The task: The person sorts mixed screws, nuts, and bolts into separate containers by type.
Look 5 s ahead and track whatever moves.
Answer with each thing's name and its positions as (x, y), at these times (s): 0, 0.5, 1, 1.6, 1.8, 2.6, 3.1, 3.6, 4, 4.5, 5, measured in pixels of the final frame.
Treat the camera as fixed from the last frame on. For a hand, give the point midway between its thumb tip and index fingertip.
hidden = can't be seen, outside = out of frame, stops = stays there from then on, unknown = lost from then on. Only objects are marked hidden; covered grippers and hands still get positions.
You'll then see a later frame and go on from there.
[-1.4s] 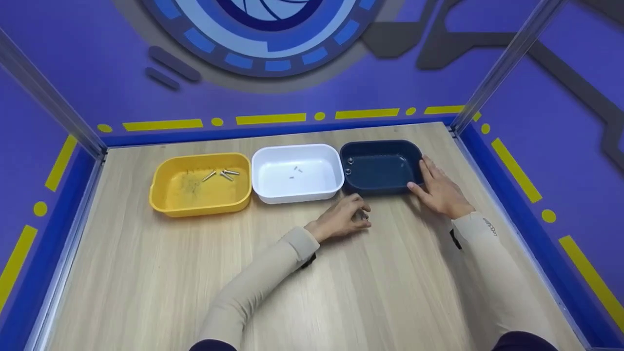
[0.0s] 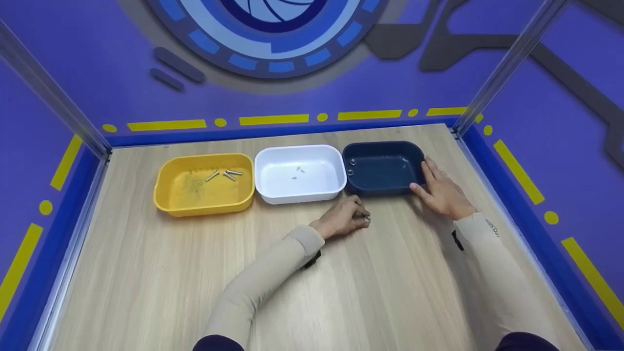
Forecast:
small silver metal nut: (367, 219) (367, 218) (369, 219) (373, 213) (374, 210) (380, 202) (383, 192) (383, 181) (381, 174) (378, 168) (377, 168)
left hand: (373, 224) (372, 226) (373, 226) (378, 219) (379, 217) (387, 209) (387, 198) (389, 187) (387, 180) (382, 174) (382, 173)

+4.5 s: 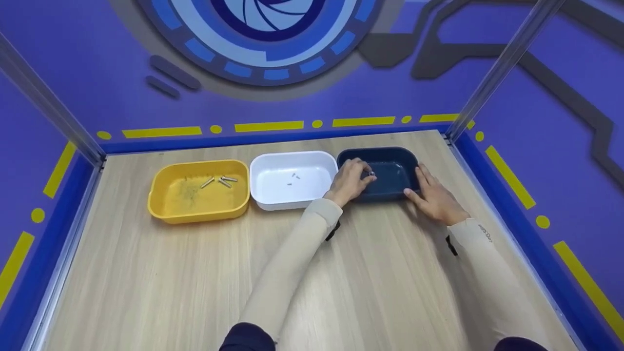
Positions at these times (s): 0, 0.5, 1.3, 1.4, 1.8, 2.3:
left hand: (377, 179) (377, 179) (375, 177) (375, 177) (372, 179) (369, 194)

